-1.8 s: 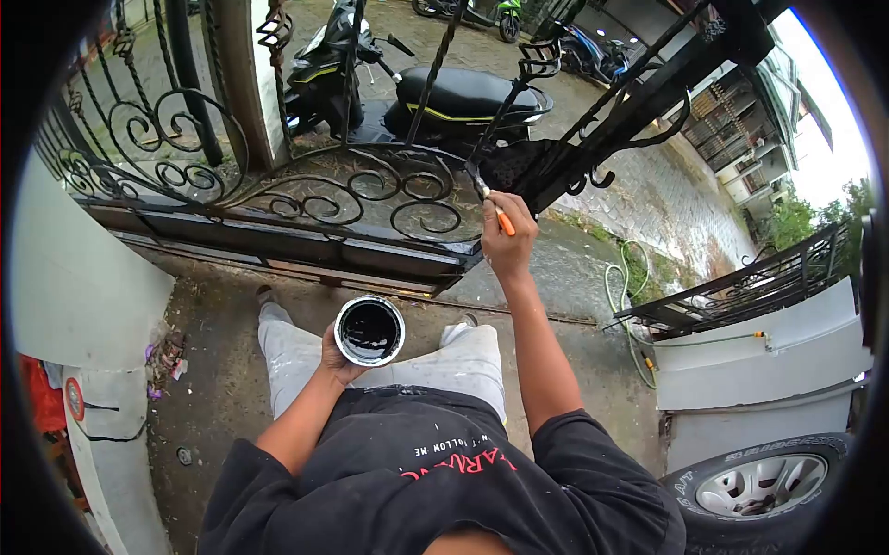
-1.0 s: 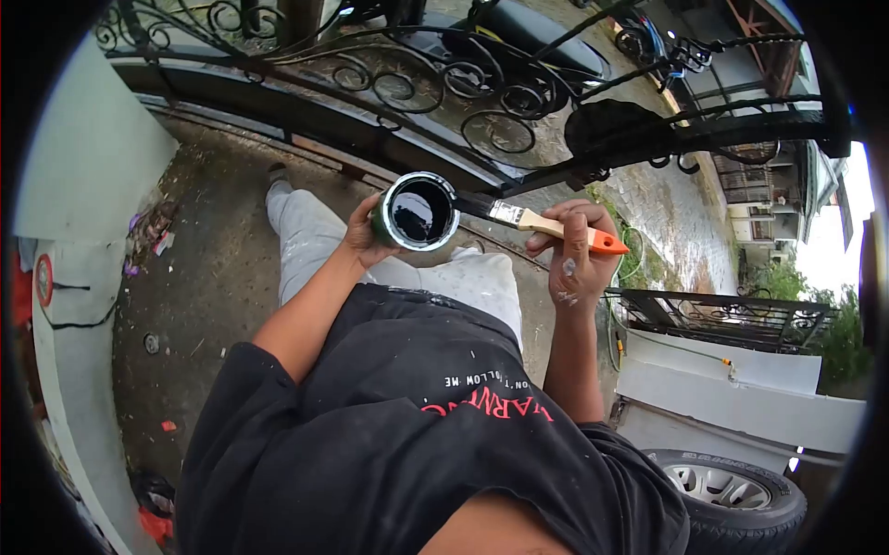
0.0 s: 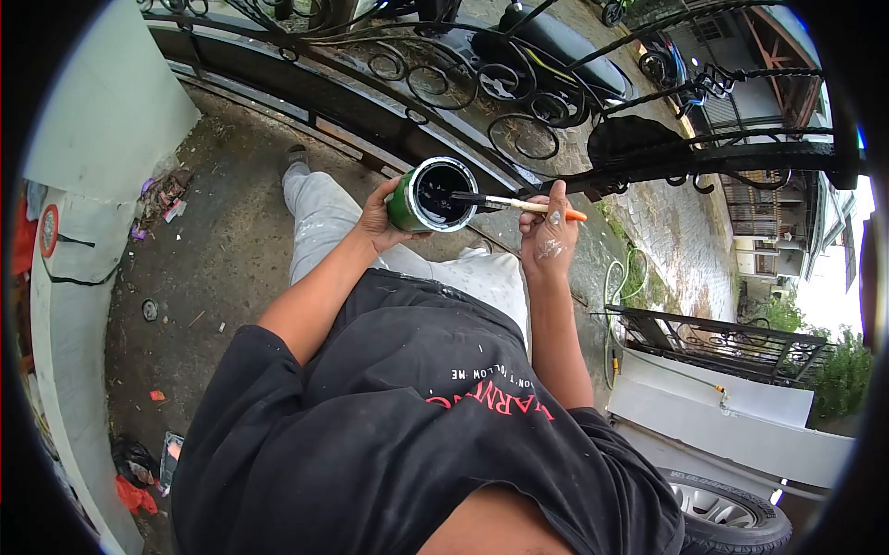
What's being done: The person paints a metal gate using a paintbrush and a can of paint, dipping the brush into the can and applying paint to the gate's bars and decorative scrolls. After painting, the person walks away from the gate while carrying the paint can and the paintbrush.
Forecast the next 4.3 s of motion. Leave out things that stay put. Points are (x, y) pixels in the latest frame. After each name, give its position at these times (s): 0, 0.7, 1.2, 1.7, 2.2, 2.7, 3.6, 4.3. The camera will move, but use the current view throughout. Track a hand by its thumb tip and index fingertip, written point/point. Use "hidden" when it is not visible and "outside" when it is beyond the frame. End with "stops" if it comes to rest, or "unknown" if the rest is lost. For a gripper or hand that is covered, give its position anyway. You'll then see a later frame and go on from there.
open green can of black paint: (435, 196) (436, 196) (530, 154) (561, 150) (502, 190) (481, 180) (480, 175) (479, 172)
paintbrush with orange-tipped handle: (518, 204) (529, 215) (610, 188) (705, 117) (683, 87) (663, 82) (639, 88) (600, 98)
left hand: (392, 176)/(426, 178) (396, 176)/(430, 182) (486, 127)/(517, 143) (526, 121)/(543, 127) (477, 159)/(492, 165) (457, 150)/(478, 158) (455, 146)/(473, 156) (455, 142)/(472, 150)
right hand: (563, 183)/(545, 203) (558, 197)/(552, 212) (645, 193)/(632, 194) (717, 126)/(721, 137) (683, 83)/(690, 93) (664, 78)/(667, 87) (635, 86)/(641, 95) (596, 96)/(604, 102)

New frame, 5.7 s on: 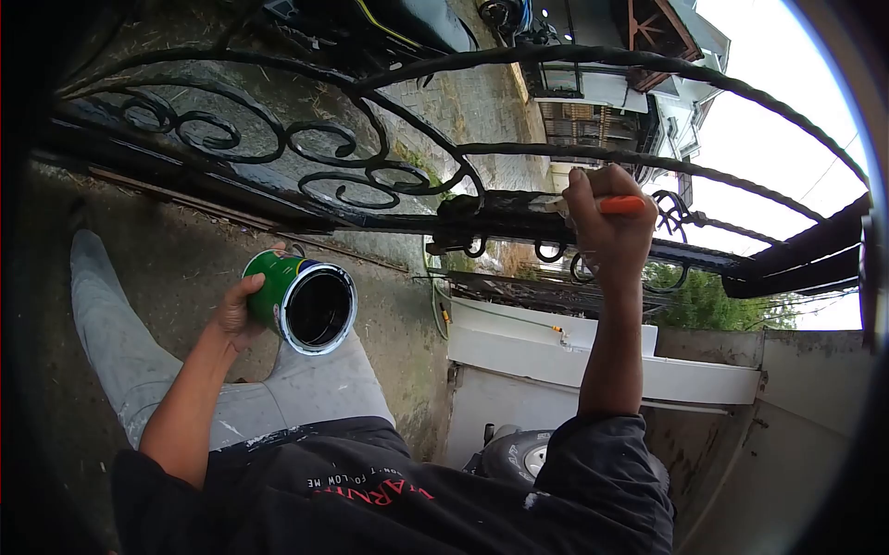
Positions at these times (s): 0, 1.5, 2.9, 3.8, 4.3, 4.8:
paintbrush with orange-tipped handle: (583, 205) (651, 274) (672, 222) (647, 254) (632, 259) (648, 270)
right hand: (570, 172)/(584, 196) (660, 255)/(655, 283) (674, 204)/(675, 210) (651, 251)/(665, 255) (629, 265)/(648, 272) (645, 270)/(662, 278)

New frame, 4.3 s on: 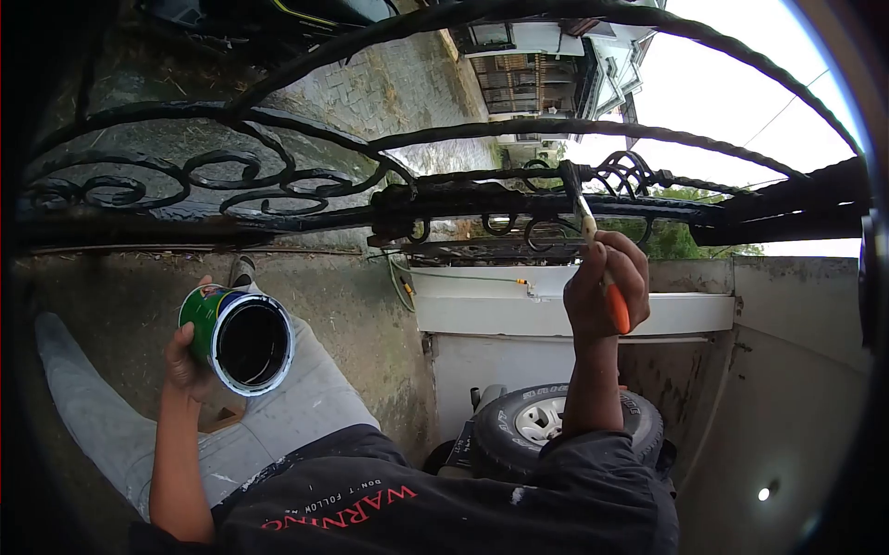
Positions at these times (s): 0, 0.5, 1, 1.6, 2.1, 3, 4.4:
paintbrush with orange-tipped handle: (593, 240) (613, 251) (571, 248) (495, 250) (576, 170) (541, 189) (476, 255)
left hand: (193, 328)/(214, 279) (191, 326)/(212, 279) (191, 327)/(210, 279) (189, 328)/(207, 281) (187, 325)/(207, 277) (175, 328)/(201, 275) (170, 322)/(194, 276)
right hand: (590, 245)/(614, 255) (609, 251)/(630, 261) (564, 255)/(587, 265) (481, 253)/(498, 258) (581, 154)/(581, 159) (535, 163)/(539, 177) (464, 242)/(477, 261)

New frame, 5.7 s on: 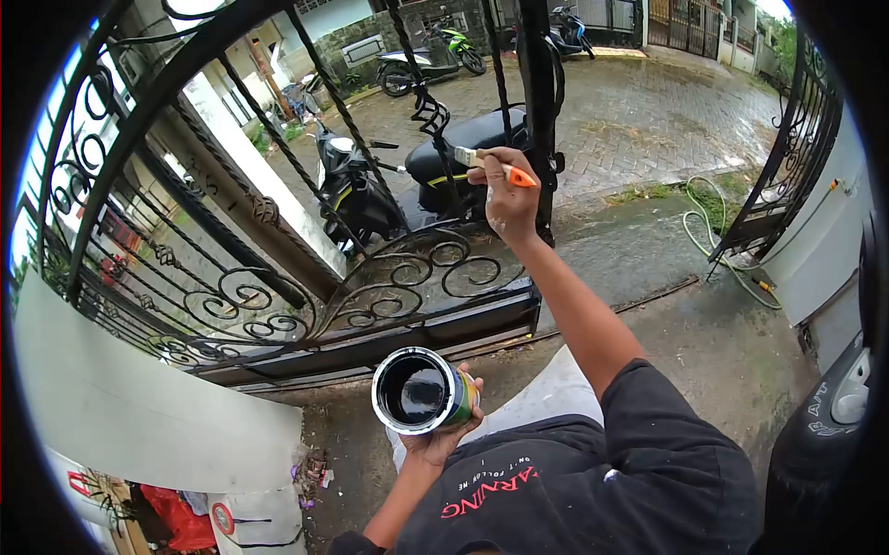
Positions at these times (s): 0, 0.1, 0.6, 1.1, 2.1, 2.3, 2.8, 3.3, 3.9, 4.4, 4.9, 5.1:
open green can of black paint: (422, 391) (426, 396) (426, 417) (452, 430) (463, 422) (456, 421) (450, 435) (439, 443) (439, 448) stops
paintbrush with orange-tipped handle: (489, 165) (490, 179) (504, 195) (513, 341) (506, 282) (474, 241) (452, 253) (444, 253) (429, 258) (439, 257) (458, 258) (452, 265)
left hand: (396, 397)/(450, 366) (399, 402)/(449, 367) (406, 422)/(457, 382) (432, 416)/(476, 396) (443, 405)/(495, 390) (433, 404)/(496, 392) (421, 422)/(466, 407) (406, 433)/(464, 414) (407, 433)/(462, 417) (418, 431)/(471, 418) stops
right hand: (488, 160)/(483, 158) (496, 166)/(492, 163) (517, 184)/(514, 184) (529, 328)/(522, 332) (505, 281)/(503, 275) (472, 243)/(474, 234) (453, 259)/(453, 249) (441, 257)/(443, 247) (429, 255)/(428, 253) (436, 259)/(437, 250) (455, 264)/(455, 257) (452, 267)/(453, 258)

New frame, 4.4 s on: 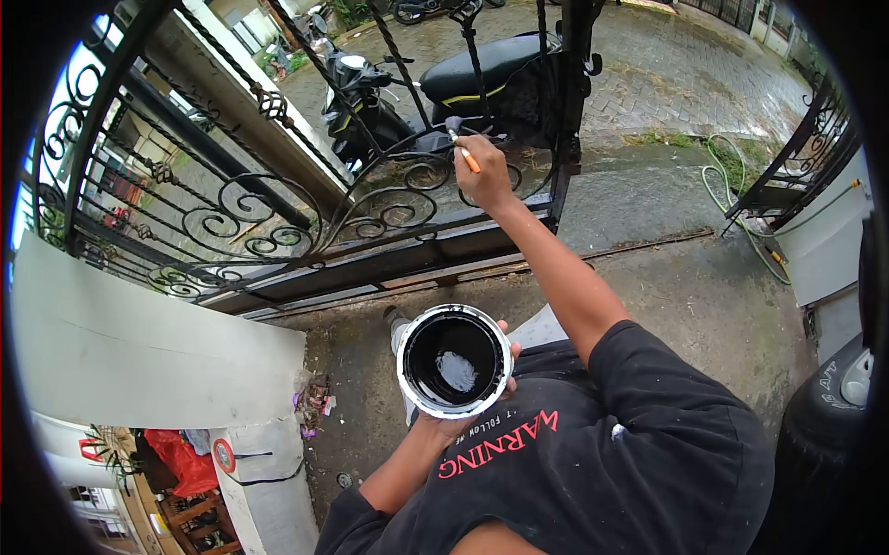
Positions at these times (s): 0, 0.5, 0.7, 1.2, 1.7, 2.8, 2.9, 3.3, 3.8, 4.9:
open green can of black paint: (454, 361) (455, 362) (455, 360) (458, 351) (478, 338) (497, 323) (495, 323) (496, 321) (492, 321) (495, 328)
paintbrush with orange-tipped handle: (463, 148) (482, 152) (477, 158) (534, 280) (540, 271) (548, 263) (548, 264) (549, 266) (546, 271) (553, 272)
left hand: (433, 337)/(494, 325) (437, 334)/(502, 323) (442, 333)/(501, 321) (451, 329)/(491, 311) (466, 321)/(497, 292) (496, 294)/(518, 274) (495, 293)/(516, 275) (494, 297)/(515, 276) (453, 308)/(514, 295) (440, 339)/(502, 307)
right hand: (459, 150)/(460, 141) (479, 158)/(480, 150) (476, 161)/(478, 151) (532, 269)/(532, 273) (541, 257)/(539, 261) (550, 247)/(547, 256) (549, 248)/(547, 257) (549, 251)/(546, 260) (546, 256)/(543, 264) (544, 261)/(542, 270)

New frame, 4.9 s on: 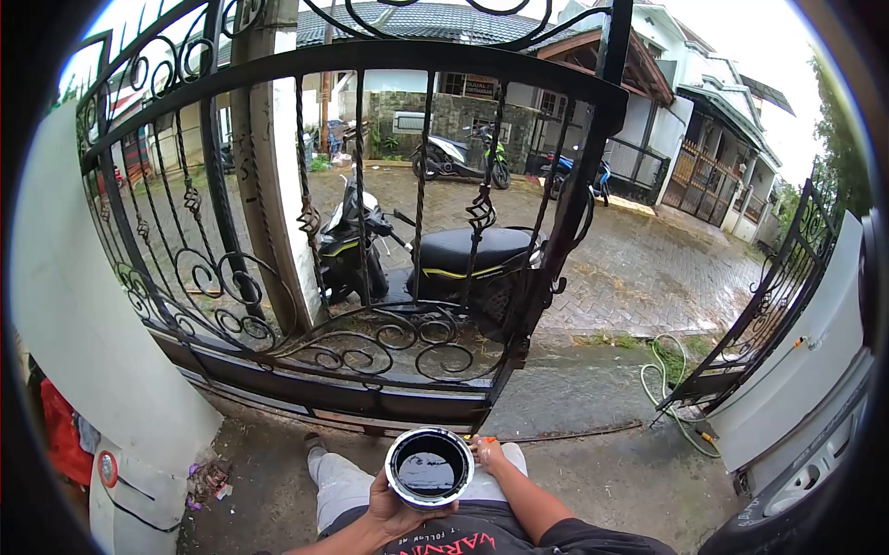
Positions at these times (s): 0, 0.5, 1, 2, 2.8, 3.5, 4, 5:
paintbrush with orange-tipped handle: (479, 444) (476, 442) (475, 444) (474, 445) (482, 440) (478, 436) (439, 313) (453, 370)
right hand: (474, 434)/(470, 441) (474, 433)/(468, 442) (474, 432)/(467, 441) (473, 433)/(468, 441) (475, 431)/(469, 439) (471, 425)/(468, 430) (440, 306)/(436, 310) (474, 368)/(468, 370)

